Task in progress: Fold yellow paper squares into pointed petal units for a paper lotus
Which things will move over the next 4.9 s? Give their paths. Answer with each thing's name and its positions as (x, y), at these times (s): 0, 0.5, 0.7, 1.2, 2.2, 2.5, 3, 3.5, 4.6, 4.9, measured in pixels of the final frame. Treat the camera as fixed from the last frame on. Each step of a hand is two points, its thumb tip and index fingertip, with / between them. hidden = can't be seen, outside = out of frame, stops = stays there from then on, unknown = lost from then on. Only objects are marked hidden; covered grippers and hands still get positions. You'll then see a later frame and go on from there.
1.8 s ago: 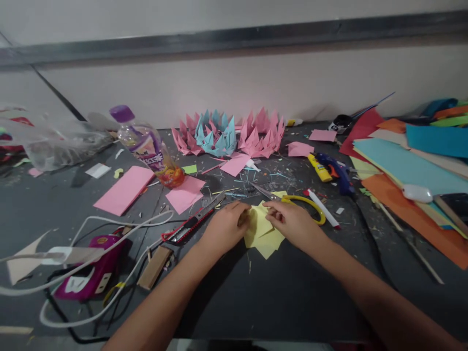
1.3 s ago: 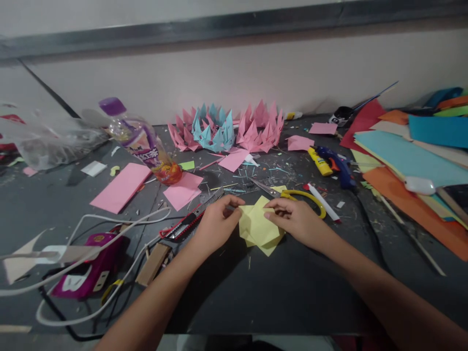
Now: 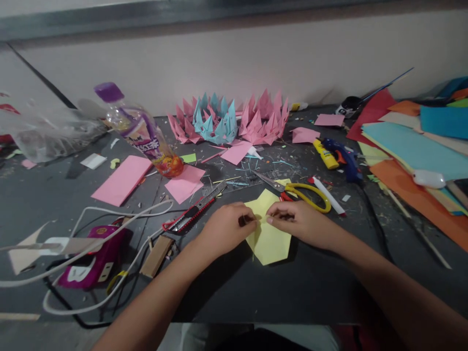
yellow origami paper square: (268, 237) (271, 237) (271, 239) (272, 239) (271, 239) (271, 239) (273, 238) (272, 239) (265, 226) (264, 225)
left hand: (254, 223)/(254, 228) (254, 227)/(257, 228) (255, 227)/(258, 229) (256, 229)/(258, 231) (256, 230)/(256, 232) (253, 235)/(247, 238) (260, 236)/(255, 237) (257, 237)/(254, 237) (254, 215)/(259, 213) (259, 218)/(260, 219)
right hand: (267, 220)/(267, 225) (269, 224)/(263, 231) (272, 226)/(265, 236) (275, 227)/(265, 237) (277, 224)/(266, 238) (277, 227)/(267, 240) (276, 226)/(265, 237) (273, 228)/(272, 236) (266, 241)/(265, 246) (273, 232)/(267, 235)

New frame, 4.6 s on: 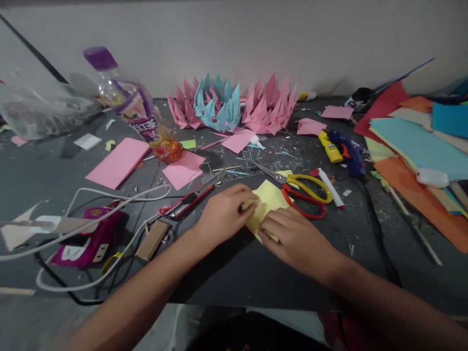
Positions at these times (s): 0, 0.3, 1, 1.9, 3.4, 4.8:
left hand: (253, 204)/(258, 203) (258, 207)/(259, 208) (268, 261)/(261, 232) (269, 262)/(265, 228) (266, 261)/(262, 230) (253, 247)/(257, 231)
right hand: (263, 230)/(262, 236) (271, 221)/(264, 225) (270, 218)/(267, 225) (265, 214)/(268, 217) (266, 214)/(271, 218) (276, 215)/(265, 214)

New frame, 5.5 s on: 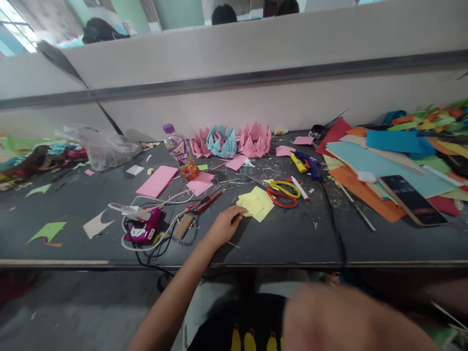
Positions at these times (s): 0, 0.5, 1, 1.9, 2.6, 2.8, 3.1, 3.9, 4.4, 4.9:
yellow origami paper square: (253, 206) (253, 206) (252, 205) (252, 206) (251, 205) (254, 211) (252, 219) (259, 216) stops
left hand: (240, 218)/(248, 215) (241, 218)/(250, 217) (246, 215)/(252, 216) (255, 242)/(252, 220) (249, 219)/(249, 221) (254, 215)/(254, 214) (253, 207)/(257, 202) (254, 207)/(257, 206) (253, 211)/(255, 214) (255, 215)/(250, 218)

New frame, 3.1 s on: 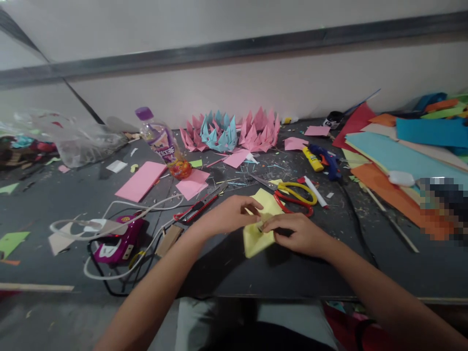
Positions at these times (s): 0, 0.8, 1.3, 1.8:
yellow origami paper square: (257, 236) (266, 230) stops
left hand: (258, 219)/(263, 212) (258, 216)/(262, 216) (257, 220)/(260, 223) (260, 227)/(253, 230)
right hand: (272, 231)/(263, 236) (270, 215)/(265, 217) (270, 218)/(267, 220) (271, 226)/(264, 218)

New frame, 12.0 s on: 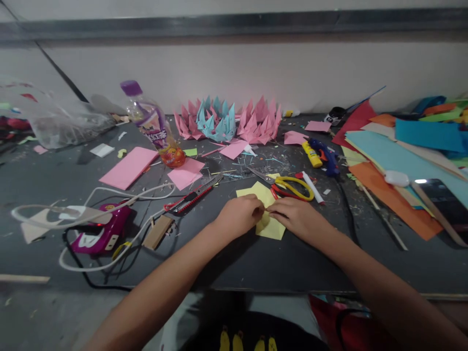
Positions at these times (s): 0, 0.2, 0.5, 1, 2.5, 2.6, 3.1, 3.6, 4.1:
left hand: (258, 213)/(262, 214) (259, 214)/(261, 215) (259, 218)/(259, 219) (262, 229)/(260, 226) (264, 219)/(263, 221) (265, 220)/(262, 223) (259, 217)/(265, 218) (256, 217)/(259, 212) (259, 221)/(257, 219)
right hand: (270, 213)/(265, 215) (273, 215)/(269, 217) (274, 220)/(270, 224) (276, 228)/(269, 222) (276, 215)/(268, 218) (277, 216)/(269, 220) (277, 219)/(272, 221) (280, 231)/(282, 230) (276, 227)/(278, 226)

